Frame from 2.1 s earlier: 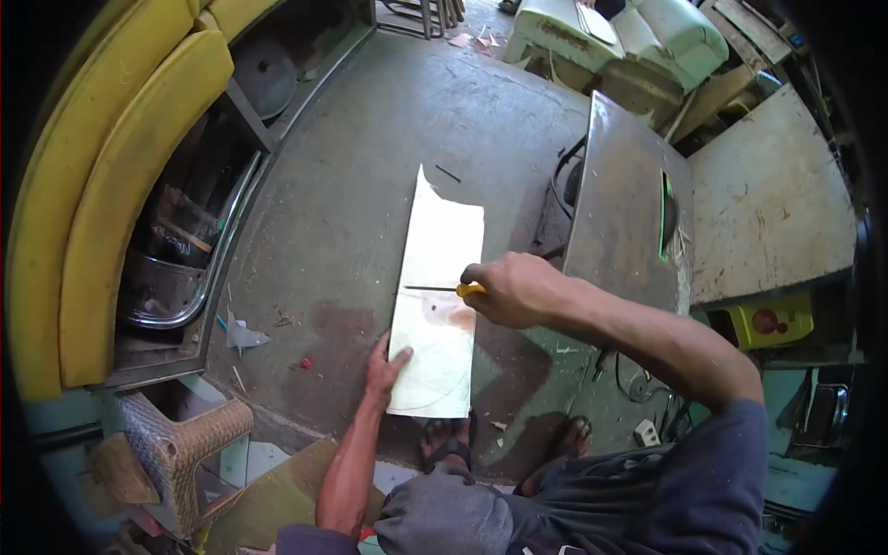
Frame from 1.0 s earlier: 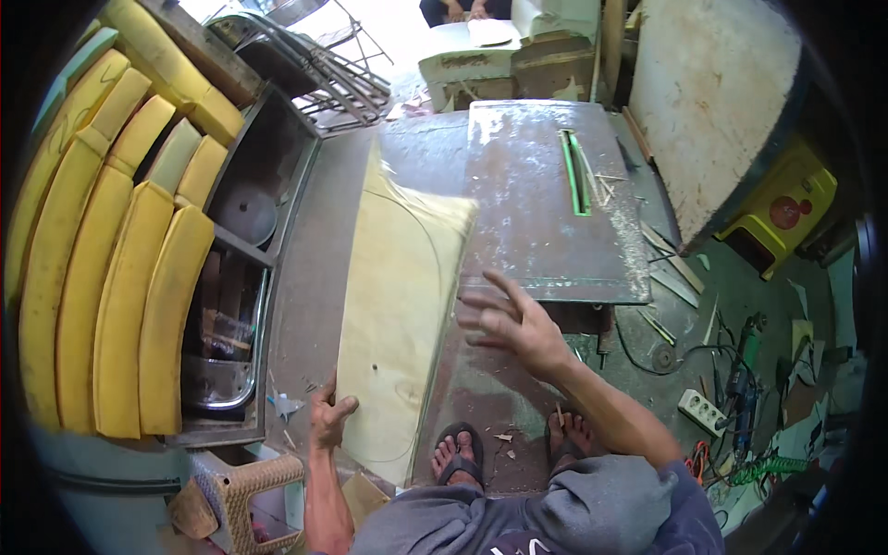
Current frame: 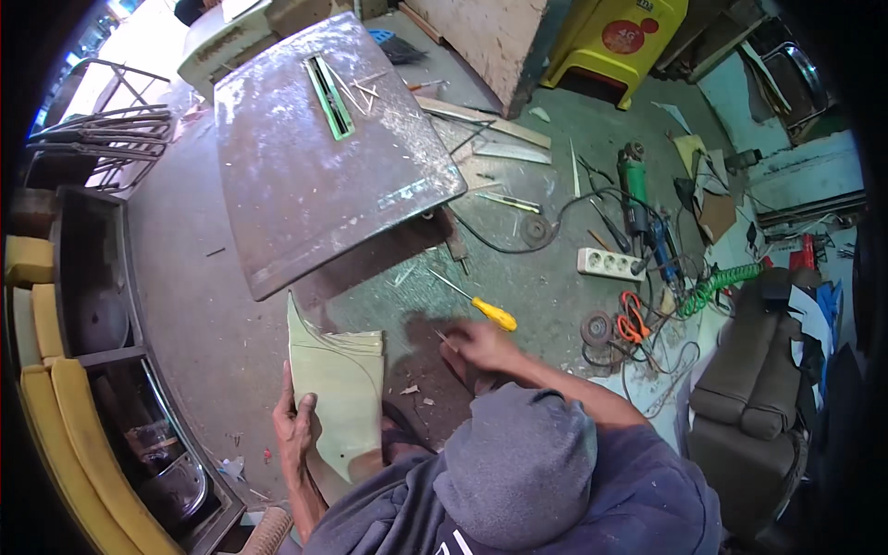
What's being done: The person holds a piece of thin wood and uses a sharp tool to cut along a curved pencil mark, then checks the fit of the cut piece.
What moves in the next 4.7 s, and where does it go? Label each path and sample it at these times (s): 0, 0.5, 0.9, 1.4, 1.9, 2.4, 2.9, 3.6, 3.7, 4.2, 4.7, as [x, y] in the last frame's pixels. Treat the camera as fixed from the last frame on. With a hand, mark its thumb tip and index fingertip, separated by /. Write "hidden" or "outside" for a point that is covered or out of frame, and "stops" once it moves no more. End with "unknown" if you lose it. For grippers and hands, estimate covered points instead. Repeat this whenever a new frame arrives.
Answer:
stack of thin plywood sheets: [341, 409] [329, 386] [319, 409] [317, 414] [320, 417] [275, 427] [210, 404] [323, 370] [326, 365] [226, 402] [233, 406]
left hand: [314, 395]/[292, 360] [325, 385]/[307, 347] [332, 380]/[306, 349] [335, 379]/[312, 348] [333, 378]/[311, 349] [276, 397]/[262, 378] [181, 412]/[166, 395] [291, 334]/[266, 345] [300, 338]/[289, 340] [229, 442]/[211, 385] [252, 454]/[238, 409]
right hand: [453, 343]/[452, 330] [452, 284]/[444, 275] [412, 301]/[416, 299] [360, 321]/[362, 315] [362, 318]/[364, 315] [389, 322]/[390, 321] [360, 354]/[348, 343] [354, 404]/[348, 372] [353, 400]/[352, 369] [253, 393]/[219, 349] [248, 410]/[201, 372]

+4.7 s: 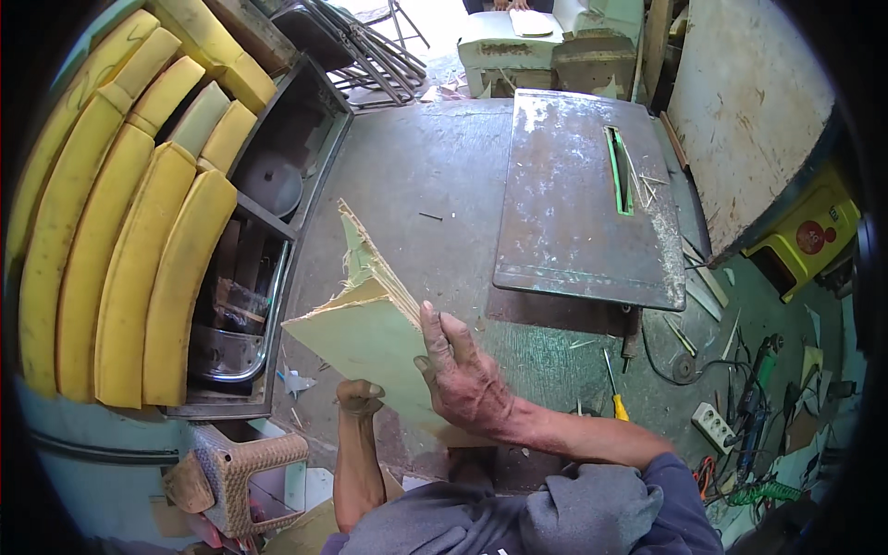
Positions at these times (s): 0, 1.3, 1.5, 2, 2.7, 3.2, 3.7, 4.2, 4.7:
stack of thin plywood sheets: [395, 347] [397, 375] [395, 364] [411, 379] [426, 394] [452, 401] [443, 410] [431, 414] [422, 390]
left hand: [358, 393]/[377, 350] [372, 322]/[346, 305] [376, 316]/[339, 302] [369, 396]/[363, 366] [382, 395]/[378, 381] [374, 407]/[372, 401] [383, 425]/[381, 415] [381, 418]/[380, 412] [397, 392]/[390, 394]
right hand: [427, 361]/[428, 304] [409, 409]/[402, 354] [413, 394]/[409, 356] [436, 376]/[422, 346] [435, 391]/[420, 363] [393, 464]/[358, 443] [403, 478]/[368, 461] [430, 457]/[399, 433] [429, 398]/[412, 380]

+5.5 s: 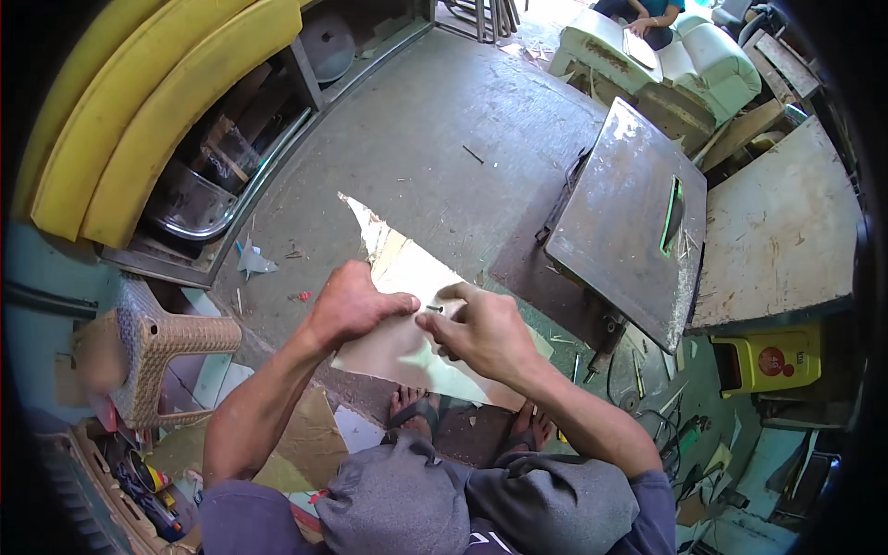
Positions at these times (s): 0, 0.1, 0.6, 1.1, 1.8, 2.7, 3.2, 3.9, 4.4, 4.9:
stack of thin plywood sheets: [444, 326] [430, 331] [453, 324] [512, 367] [513, 360] [512, 366] [511, 366] [503, 360] stops
yellow-handled screwdriver: [565, 423] [565, 423] [575, 403] [610, 416] [531, 350] [522, 339] [513, 337] [511, 342] [518, 342] [509, 336]
small dark screw: [434, 308] [425, 308] [406, 287] [488, 337] [485, 331] [490, 329] [481, 328] [483, 326] [490, 327] [482, 326]
left hand: [413, 301]/[381, 307] [400, 304]/[371, 311] [394, 283]/[398, 271] [475, 333]/[476, 324] [482, 336]/[474, 330] stops
right hand: [427, 317]/[444, 302] [465, 323]/[477, 297] [575, 408]/[582, 401] [608, 438]/[619, 411] [551, 372]/[547, 354] [538, 353]/[537, 343] [537, 336]/[537, 339] [523, 370]/[523, 342] [526, 359]/[533, 354] [528, 346]/[536, 372]

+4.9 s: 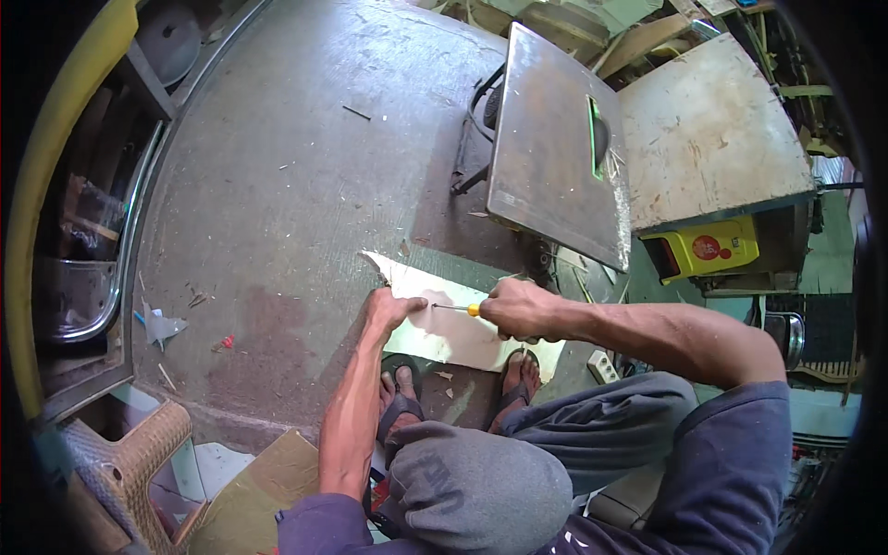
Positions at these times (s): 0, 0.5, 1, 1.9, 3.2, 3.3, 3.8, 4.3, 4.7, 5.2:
right hand: [490, 311]/[505, 332] [491, 330]/[492, 306] [499, 332]/[482, 306] [490, 321]/[495, 310] [481, 323]/[486, 313] [482, 337]/[477, 310] [487, 339]/[476, 315] [485, 335]/[481, 316] [486, 330]/[484, 316] [477, 322]/[483, 315]

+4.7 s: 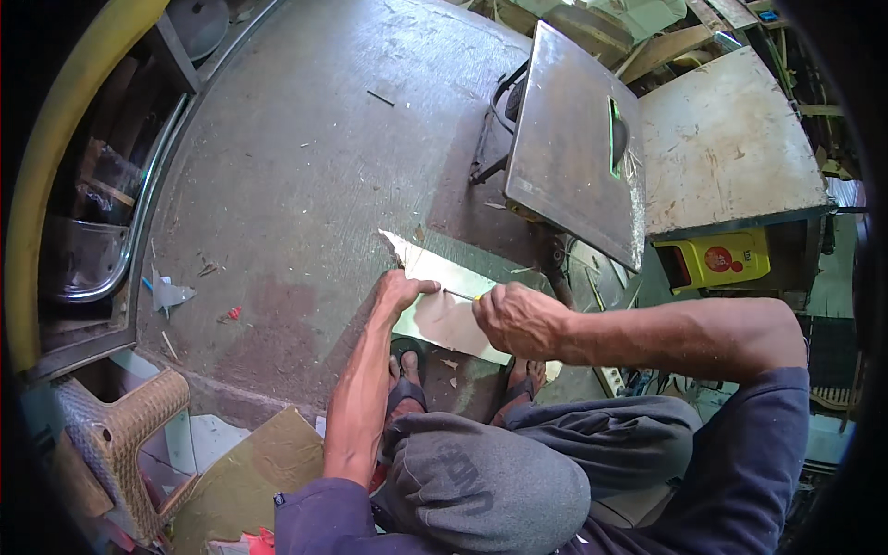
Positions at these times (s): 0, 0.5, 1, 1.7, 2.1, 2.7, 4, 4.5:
stack of thin plywood sheets: [461, 307] [465, 310] [465, 309] [468, 316] [463, 311] [465, 311] [377, 261] [402, 277]
yellow-handled screwdriver: [476, 301] [476, 300] [482, 300] [480, 304] [475, 303] [473, 302] [634, 327] [634, 327]
left hand: [433, 289]/[419, 288] [435, 290]/[422, 287] [433, 290]/[422, 288] [436, 293]/[421, 293] [435, 293]/[421, 291] [436, 291]/[421, 290] [345, 316]/[328, 310] [347, 297]/[347, 272]
right hand: [496, 319]/[495, 305] [488, 311]/[494, 304] [496, 312]/[500, 307] [490, 300]/[496, 314] [495, 315]/[499, 311] [499, 313]/[501, 301] [476, 311]/[456, 302] [504, 320]/[491, 311]

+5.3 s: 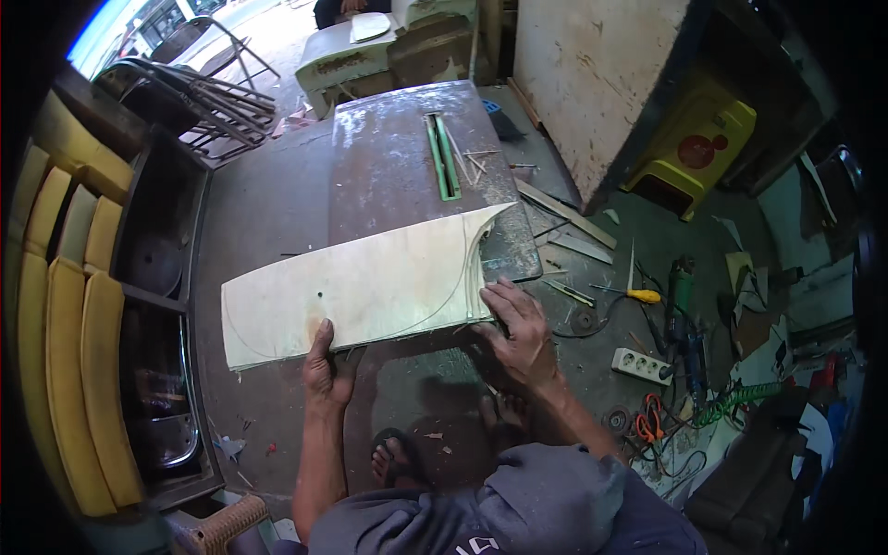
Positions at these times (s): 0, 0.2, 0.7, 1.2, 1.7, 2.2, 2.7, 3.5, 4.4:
stack of thin plywood sheets: [361, 293] [362, 287] [333, 292] [383, 238] [482, 252] [386, 274] [366, 266] [351, 274] [356, 254]
left hand: [320, 323]/[329, 308] [250, 342]/[267, 318] [219, 360]/[208, 329] [226, 436]/[188, 360] [291, 516]/[172, 431] [239, 360]/[216, 307] [247, 283]/[231, 271] [305, 231]/[288, 252] [309, 216]/[296, 234]
right hand: [479, 328]/[489, 291] [488, 321]/[494, 289] [529, 313]/[534, 287] [540, 284]/[533, 276] [550, 287]/[543, 280] [543, 294]/[547, 281] [480, 312]/[501, 278] [459, 315]/[467, 276] [461, 286]/[466, 254]

